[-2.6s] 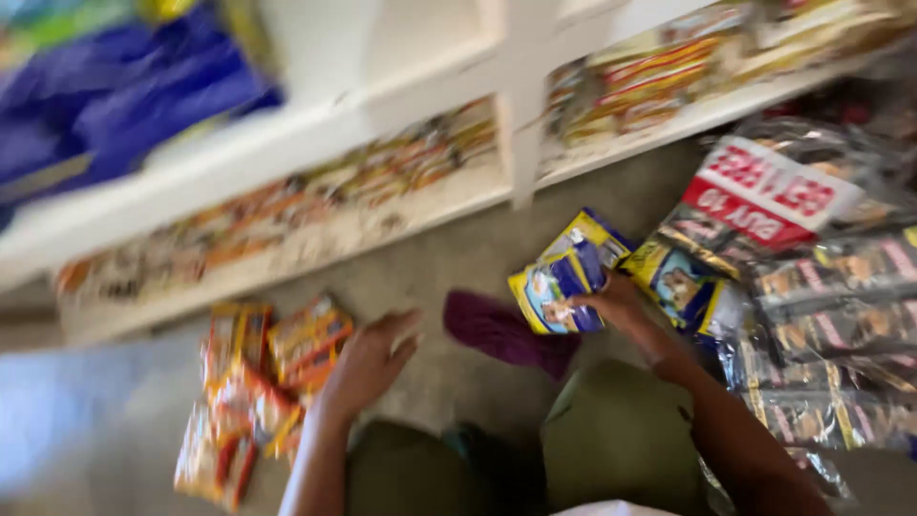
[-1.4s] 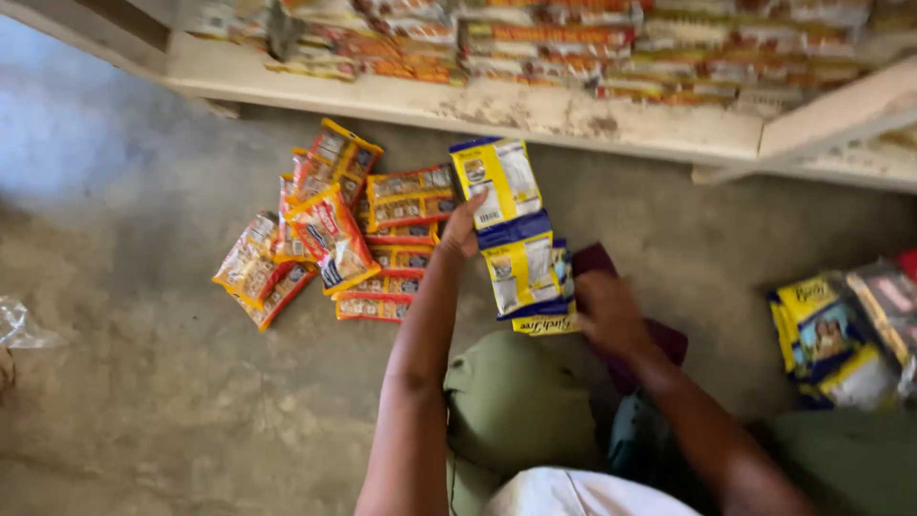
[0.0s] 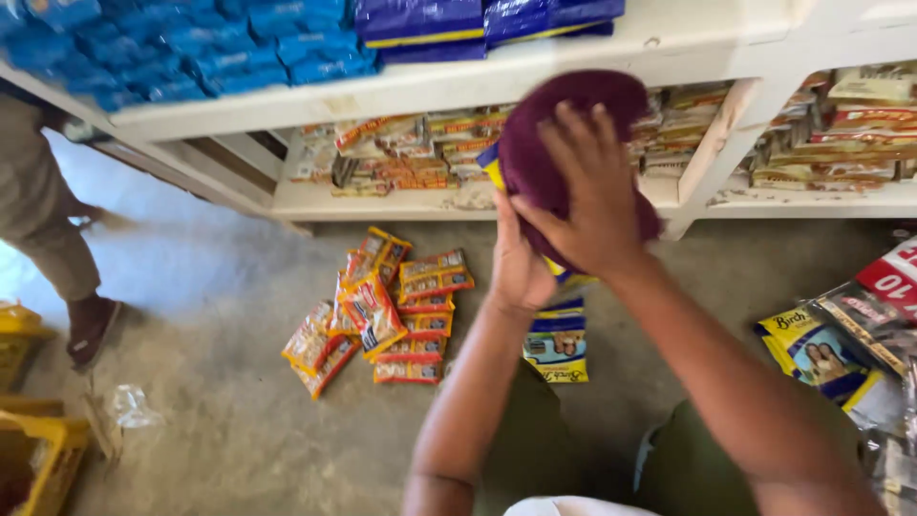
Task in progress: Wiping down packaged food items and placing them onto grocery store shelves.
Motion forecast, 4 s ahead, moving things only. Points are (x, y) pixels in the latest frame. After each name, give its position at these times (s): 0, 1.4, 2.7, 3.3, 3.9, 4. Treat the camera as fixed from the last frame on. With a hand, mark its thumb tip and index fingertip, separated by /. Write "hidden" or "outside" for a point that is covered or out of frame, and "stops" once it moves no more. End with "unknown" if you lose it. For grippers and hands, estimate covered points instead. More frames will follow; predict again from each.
yellow and blue Birch Tree sachet strip: (547, 280) (514, 250) (571, 215) (502, 154) (513, 196) (517, 197)
maroon wiping cloth: (570, 143) (513, 164) (621, 148) (490, 223) (564, 249) (574, 244)
left hand: (491, 190)/(544, 164) (473, 216)/(501, 191) (542, 214)/(577, 200) (470, 206)/(506, 193) (480, 206)/(508, 189) (490, 202)/(516, 189)
right hand: (528, 197)/(552, 132) (491, 150)/(510, 120) (614, 66)/(623, 93) (495, 232)/(511, 186) (544, 251)/(565, 242) (553, 247)/(567, 239)

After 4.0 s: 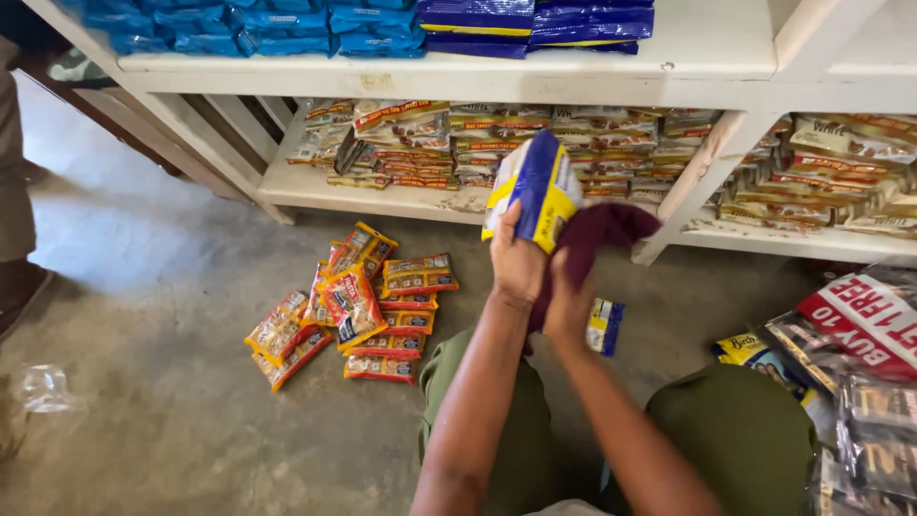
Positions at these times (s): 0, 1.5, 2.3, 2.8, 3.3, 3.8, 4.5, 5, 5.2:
yellow and blue Birch Tree sachet strip: (534, 198) (489, 191) (499, 192) (546, 221) (536, 209) (505, 201) (545, 231) (558, 244) (564, 226)
maroon wiping cloth: (585, 247) (537, 182) (543, 285) (600, 240) (591, 239) (551, 256) (603, 259) (655, 192) (652, 197)
left hand: (508, 198)/(533, 190) (476, 192)/(529, 178) (475, 188)/(503, 178) (465, 210)/(524, 189) (515, 214)/(553, 201) (492, 216)/(524, 191) (491, 209)/(537, 198) (498, 242)/(556, 213) (533, 250)/(560, 220)
right hand: (560, 250)/(569, 247) (509, 200)/(544, 162) (556, 253)/(545, 267) (621, 147)/(607, 173) (605, 171)/(618, 160) (535, 195)/(577, 183) (606, 210)/(610, 201) (684, 115)/(668, 143) (678, 116)/(678, 112)

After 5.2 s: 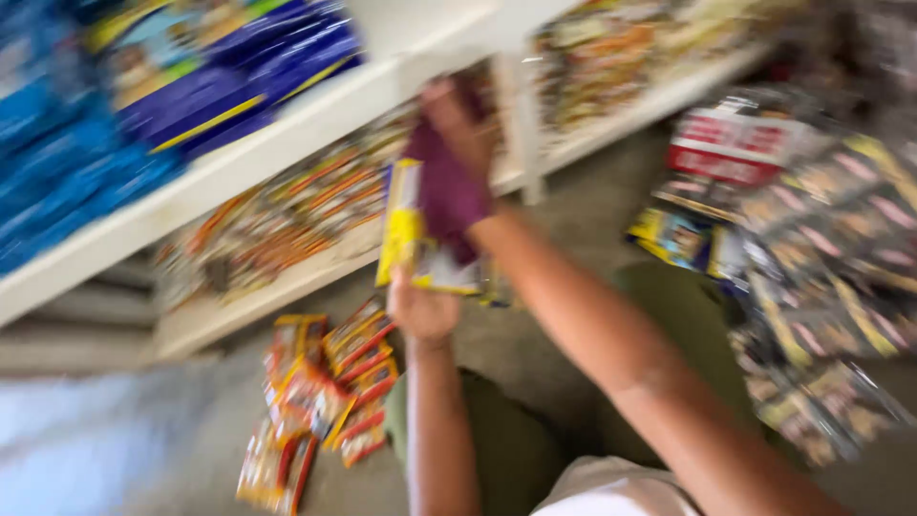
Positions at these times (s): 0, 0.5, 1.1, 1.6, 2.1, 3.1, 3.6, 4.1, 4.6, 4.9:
yellow and blue Birch Tree sachet strip: (413, 236) (387, 266) (379, 230) (403, 243) (396, 242) (357, 239) (403, 219) (463, 180) (391, 241) (342, 221)
maroon wiping cloth: (447, 179) (380, 225) (438, 258) (476, 269) (440, 198) (428, 264) (482, 223) (499, 147) (431, 152) (387, 218)
left hand: (400, 274)/(406, 234) (337, 271)/(379, 214) (358, 249)/(375, 220) (344, 254)/(379, 216) (364, 247)/(386, 216) (303, 268)/(338, 222) (326, 255)/(359, 216) (441, 258)/(395, 221) (343, 237)/(377, 197) (329, 247)/(347, 202)
right hand: (414, 104)/(417, 98) (359, 232)/(355, 176) (395, 209)/(415, 199) (416, 197)/(420, 197) (399, 120)/(400, 137) (396, 230)/(419, 216) (438, 167)/(437, 167) (458, 113)/(457, 108) (405, 64)/(414, 69) (343, 270)/(361, 224)

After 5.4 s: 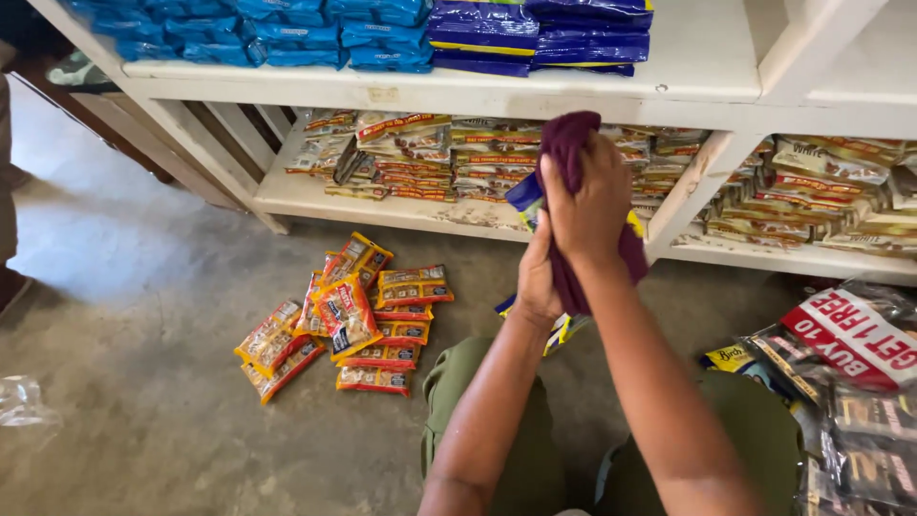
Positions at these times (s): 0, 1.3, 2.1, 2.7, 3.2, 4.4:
yellow and blue Birch Tree sachet strip: (530, 204) (490, 184) (557, 221) (554, 222) (492, 193) (572, 226)
maroon wiping cloth: (580, 201) (518, 258) (592, 283) (617, 210) (538, 265) (618, 222)
left hand: (539, 211)/(574, 200) (503, 191)/(529, 189) (497, 202)/(545, 195) (484, 223)/(548, 198) (506, 207)/(532, 194) (564, 265)/(582, 238)
right hand: (540, 164)/(565, 156) (498, 241)/(522, 222) (600, 234)/(615, 235) (623, 121)/(634, 143) (530, 210)/(553, 203) (646, 136)/(647, 159)

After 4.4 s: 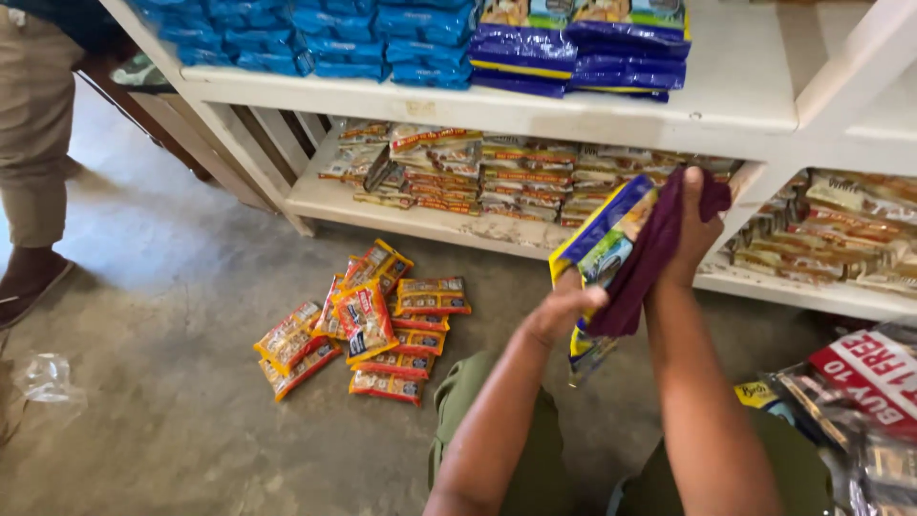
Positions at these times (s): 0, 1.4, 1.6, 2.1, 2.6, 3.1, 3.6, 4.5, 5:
yellow and blue Birch Tree sachet strip: (605, 251) (575, 254) (588, 258) (582, 208) (574, 228) (595, 267) (600, 261) (571, 227) (593, 255)
maroon wiping cloth: (652, 251) (634, 268) (639, 242) (589, 271) (598, 281) (649, 305) (651, 265) (604, 295) (644, 310)
left hand: (593, 290)/(612, 264) (499, 231)/(565, 215) (530, 236)/(593, 228) (555, 226)/(595, 226) (544, 229)/(571, 219) (529, 220)/(577, 218) (580, 236)/(619, 236) (526, 216)/(568, 209) (529, 226)/(575, 218)
right hand: (687, 170)/(686, 191) (643, 197)/(640, 221) (669, 158)/(655, 184) (569, 257)/(593, 243) (598, 285)/(586, 274) (670, 230)/(665, 258) (669, 183)/(686, 198) (606, 279)/(607, 270) (667, 218)/(657, 236)

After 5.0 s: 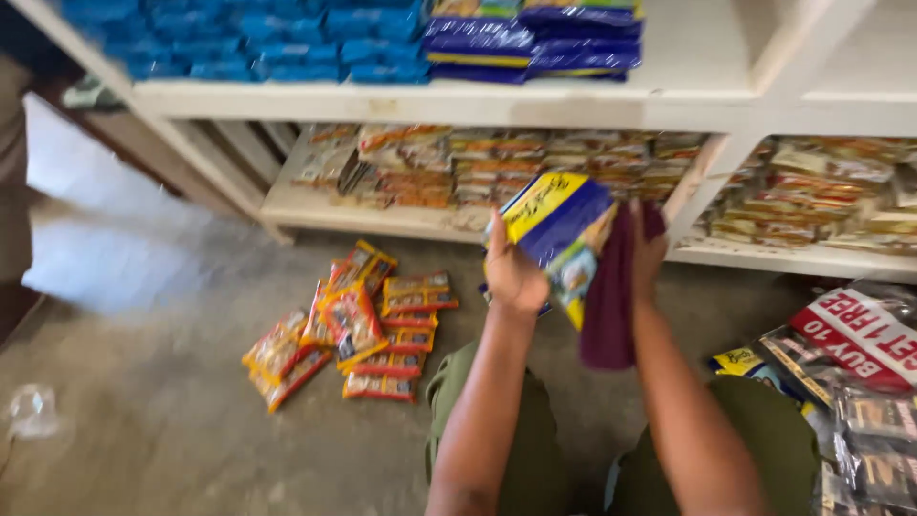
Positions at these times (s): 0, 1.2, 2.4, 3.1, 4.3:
yellow and blue Birch Tree sachet strip: (559, 236) (553, 229) (605, 257) (586, 281) (670, 297)
maroon wiping cloth: (616, 287) (603, 284) (596, 371) stops
left hand: (493, 214)/(538, 202) (551, 232)/(549, 218) (579, 299)/(596, 280) (567, 251)/(559, 266) (585, 247)/(619, 254)
right hand: (629, 193)/(622, 212) (616, 199)/(612, 218) (660, 271)/(648, 218) (636, 249)/(634, 234) (732, 232)/(733, 247)

